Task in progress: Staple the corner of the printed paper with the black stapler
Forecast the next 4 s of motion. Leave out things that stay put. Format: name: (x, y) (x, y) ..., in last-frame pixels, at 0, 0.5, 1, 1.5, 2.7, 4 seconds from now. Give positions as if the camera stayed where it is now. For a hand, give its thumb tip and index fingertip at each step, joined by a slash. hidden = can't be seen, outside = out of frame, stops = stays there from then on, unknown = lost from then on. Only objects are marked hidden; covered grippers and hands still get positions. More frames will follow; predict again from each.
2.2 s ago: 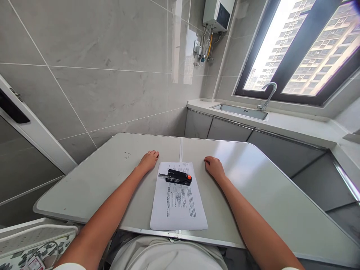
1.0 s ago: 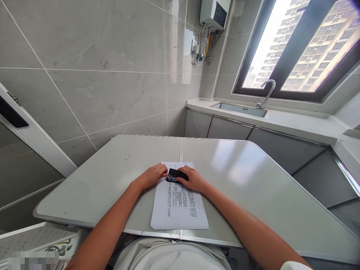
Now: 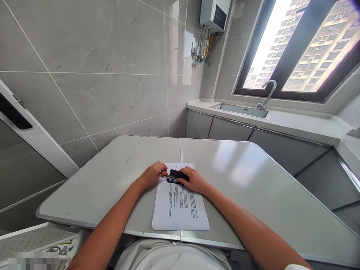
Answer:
right hand: (178, 179)/(179, 176) (179, 178)/(179, 176) (179, 178)/(179, 176) (179, 179)/(179, 176) (179, 178)/(181, 177) (182, 173)/(182, 172)

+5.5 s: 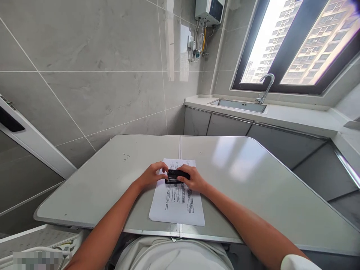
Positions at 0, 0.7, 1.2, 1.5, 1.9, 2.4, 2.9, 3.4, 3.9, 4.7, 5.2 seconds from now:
black stapler: (177, 176) (204, 160) (201, 160) (199, 161) (198, 163) stops
printed paper: (178, 193) (179, 192) (181, 192) (177, 196) (179, 200) (178, 200) (176, 200) (174, 202) (176, 203) stops
left hand: (167, 176)/(167, 174) (167, 175)/(170, 167) (166, 177)/(169, 169) (176, 182)/(180, 173) (178, 185)/(183, 176) (177, 185)/(183, 176) (176, 186)/(182, 177) (185, 183)/(189, 170) (187, 183)/(192, 171) (187, 184)/(193, 171) unknown
right hand: (178, 177)/(176, 173) (205, 160)/(203, 159) (203, 160)/(196, 154) (202, 161)/(194, 156) (201, 162)/(192, 156) (199, 162)/(190, 156) (198, 163)/(189, 157) (198, 164)/(189, 158) stops

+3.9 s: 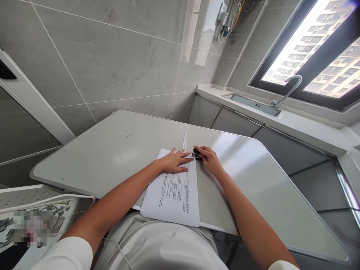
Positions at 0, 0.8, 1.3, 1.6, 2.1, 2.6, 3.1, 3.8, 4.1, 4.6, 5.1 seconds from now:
black stapler: (199, 154) (198, 154) (197, 154) (197, 154) (196, 155) (206, 150) (200, 149) (186, 165) (203, 168) stops
printed paper: (174, 187) (172, 188) (172, 188) (173, 188) (172, 187) (172, 187) (174, 186) (187, 184) (207, 185) stops
right hand: (202, 154)/(194, 146) (201, 154)/(193, 147) (200, 155)/(191, 147) (200, 155)/(190, 148) (198, 157)/(187, 150) (209, 155)/(209, 152) (200, 153)/(203, 154) (189, 173)/(190, 169) (205, 174)/(205, 170) (231, 156)/(234, 162) (228, 157)/(231, 162)

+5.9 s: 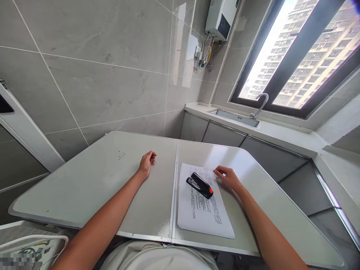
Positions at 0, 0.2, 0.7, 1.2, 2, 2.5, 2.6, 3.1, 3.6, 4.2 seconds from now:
black stapler: (200, 185) (199, 185) (185, 190) (153, 180) (148, 180) stops
printed paper: (203, 201) (203, 201) (191, 208) (151, 199) (147, 195) stops
left hand: (153, 151)/(155, 156) (152, 151)/(155, 156) (150, 149)/(154, 155) (132, 143)/(128, 154) (134, 147)/(133, 154) (135, 148)/(133, 154) (134, 148)/(133, 154) (135, 148)/(134, 154) (139, 149)/(138, 154) (151, 159)/(152, 157)
right hand: (215, 170)/(216, 175) (205, 191)/(198, 179) (186, 196)/(183, 189) (154, 188)/(151, 181) (197, 158)/(196, 157) (184, 158)/(180, 156) (174, 155)/(171, 152) (163, 151)/(161, 150) (211, 164)/(210, 165) (209, 165)/(208, 166)

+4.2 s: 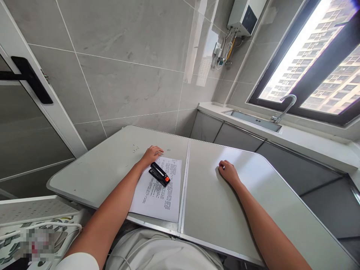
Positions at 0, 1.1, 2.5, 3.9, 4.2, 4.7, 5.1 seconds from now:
black stapler: (159, 174) (159, 174) (180, 178) (187, 173) stops
printed paper: (159, 189) (158, 190) (181, 191) (190, 189) stops
left hand: (163, 154)/(163, 153) (167, 161)/(170, 158) (164, 153)/(167, 152) (175, 177)/(172, 172) stops
right hand: (221, 167)/(219, 168) (179, 171)/(179, 167) (196, 183)/(191, 184) (191, 177)/(192, 173) (193, 177)/(195, 178) (193, 176)/(197, 183) (193, 177)/(196, 181)

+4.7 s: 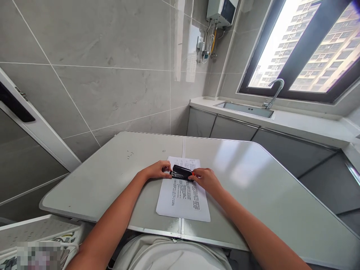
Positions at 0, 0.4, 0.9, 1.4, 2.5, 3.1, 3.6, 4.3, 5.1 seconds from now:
small strip of staples: hidden hidden hidden hidden hidden hidden (177, 182) (192, 166) (203, 153)
left hand: (172, 178)/(169, 173) (172, 178)/(169, 174) (171, 178)/(168, 173) (168, 157)/(174, 162) (169, 158)/(169, 159) (175, 187)/(170, 178) (176, 184)/(169, 175) (160, 158)/(161, 157) (160, 158)/(162, 157)
right hand: (189, 175)/(194, 180) (190, 175)/(193, 179) (183, 178)/(181, 171) (192, 174)/(182, 171) (185, 178)/(188, 175) (179, 187)/(173, 184) (182, 186)/(177, 187) (207, 163)/(204, 161) (193, 163)/(189, 161)

